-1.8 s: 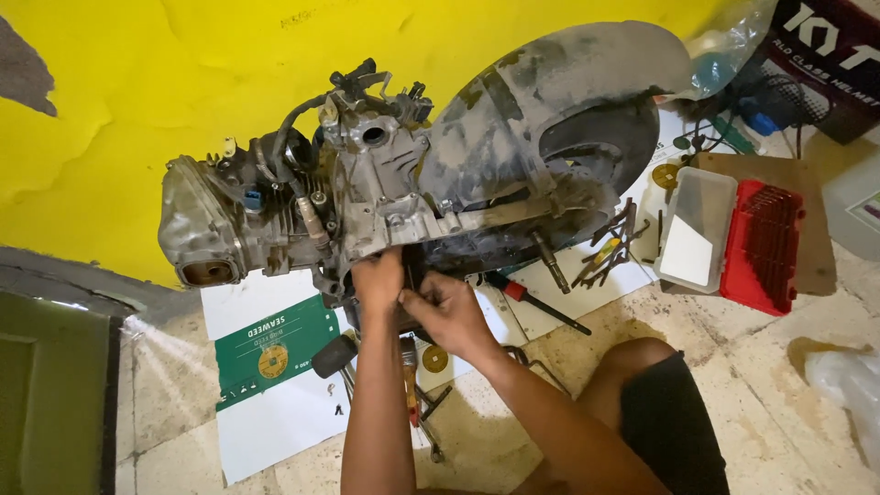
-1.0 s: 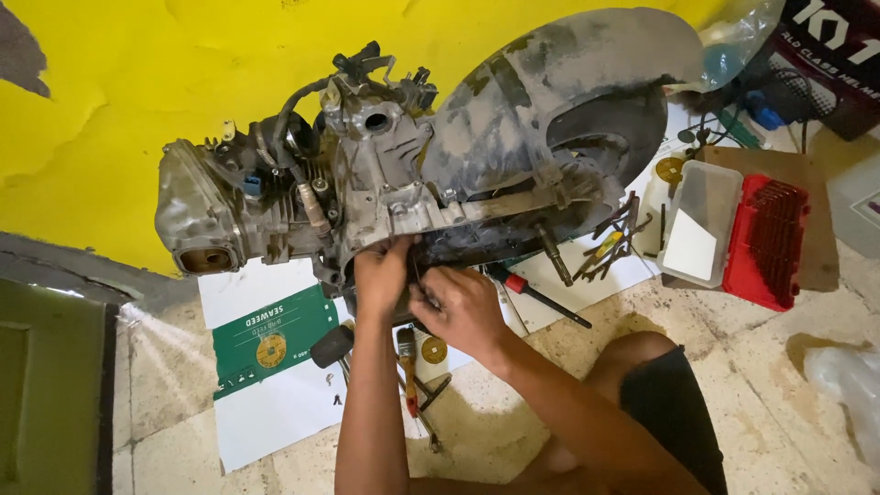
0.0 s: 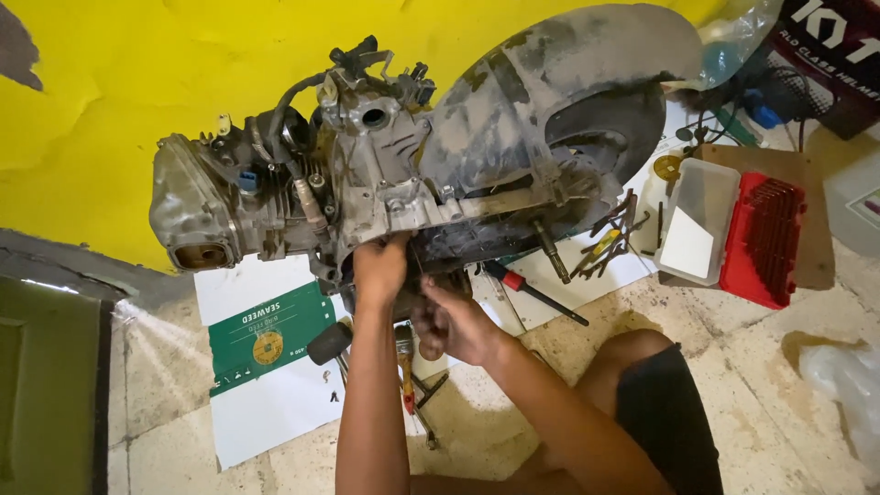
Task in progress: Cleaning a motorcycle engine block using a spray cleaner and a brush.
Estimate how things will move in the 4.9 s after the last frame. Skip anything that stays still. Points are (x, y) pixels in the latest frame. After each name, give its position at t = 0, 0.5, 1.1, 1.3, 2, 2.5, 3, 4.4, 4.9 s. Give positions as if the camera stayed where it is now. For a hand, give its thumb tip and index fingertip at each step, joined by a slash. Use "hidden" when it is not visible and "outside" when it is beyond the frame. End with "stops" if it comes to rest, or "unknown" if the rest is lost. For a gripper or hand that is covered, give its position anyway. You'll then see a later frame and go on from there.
right hand: (429, 279)/(424, 307) (401, 294)/(421, 309) (409, 300)/(424, 302) (408, 307)/(413, 308) (425, 270)/(428, 302) (415, 282)/(420, 295) (413, 289)/(425, 298) (408, 298)/(428, 318) (407, 300)/(421, 312)

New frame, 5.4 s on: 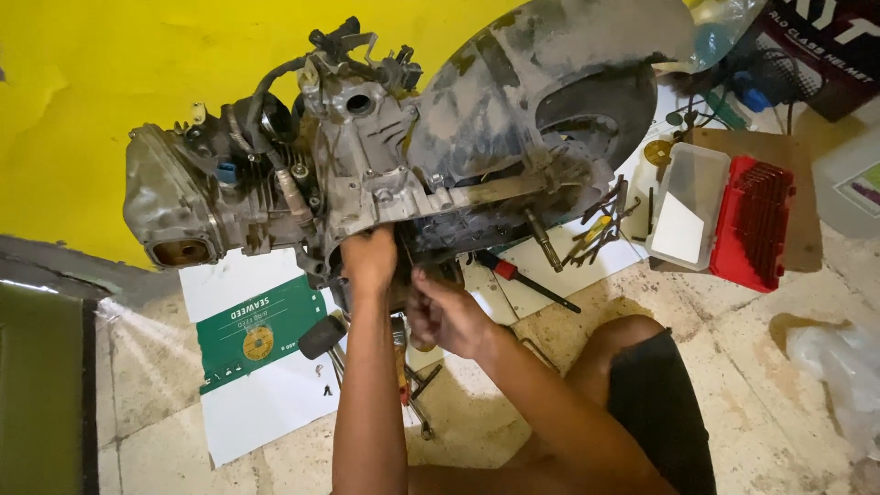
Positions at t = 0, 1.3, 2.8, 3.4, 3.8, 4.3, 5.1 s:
thin metal hex key: (408, 258) (401, 278) (365, 255) (362, 250) (365, 256) (363, 251) (370, 272)
small dark screw: (327, 391) (327, 391) (327, 381) (334, 297) hidden hidden hidden
left hand: (388, 218)/(392, 228) (388, 224)/(390, 229) (331, 382)/(330, 402) (351, 296)/(344, 293) (350, 251)/(369, 262) (350, 239)/(367, 239) (355, 235)/(367, 236)
right hand: (414, 267)/(416, 301) (403, 283)/(400, 280) (367, 269)/(367, 265) (364, 268)/(368, 263) (363, 267)/(368, 263) (361, 267)/(366, 262) (366, 289)/(372, 296)

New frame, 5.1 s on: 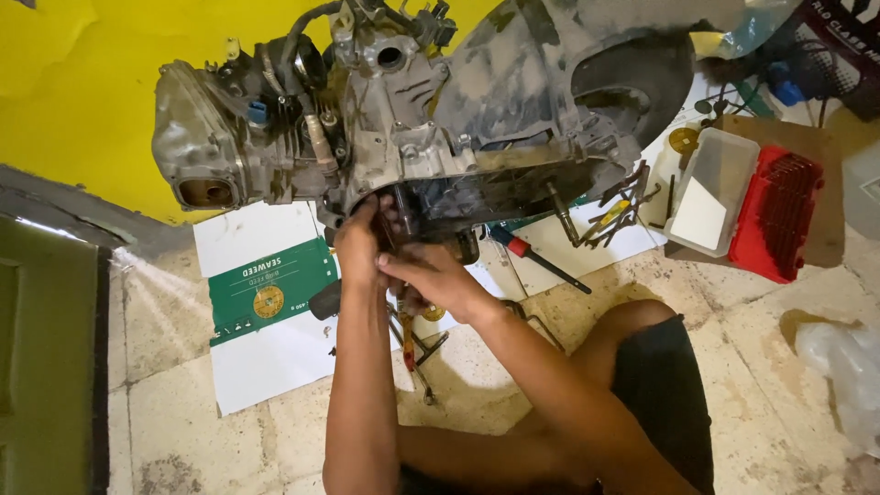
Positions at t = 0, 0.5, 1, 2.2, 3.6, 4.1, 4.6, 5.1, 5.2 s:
thin metal hex key: (386, 235) (385, 229) (372, 232) (379, 238) (376, 247) (376, 246) (371, 244) stops
left hand: (372, 197)/(384, 199) (373, 208)/(379, 221) (373, 198)/(382, 211) (377, 211)/(379, 230) (371, 211)/(380, 219) (369, 211)/(378, 227) (372, 211)/(377, 228) (373, 214)/(373, 235) (374, 216)/(374, 236)
right hand: (383, 251)/(386, 260) (395, 244)/(388, 235) (379, 233)/(379, 242) (377, 238)/(391, 250) (378, 248)/(389, 257) (378, 250)/(384, 253) (372, 243)/(376, 249) stops

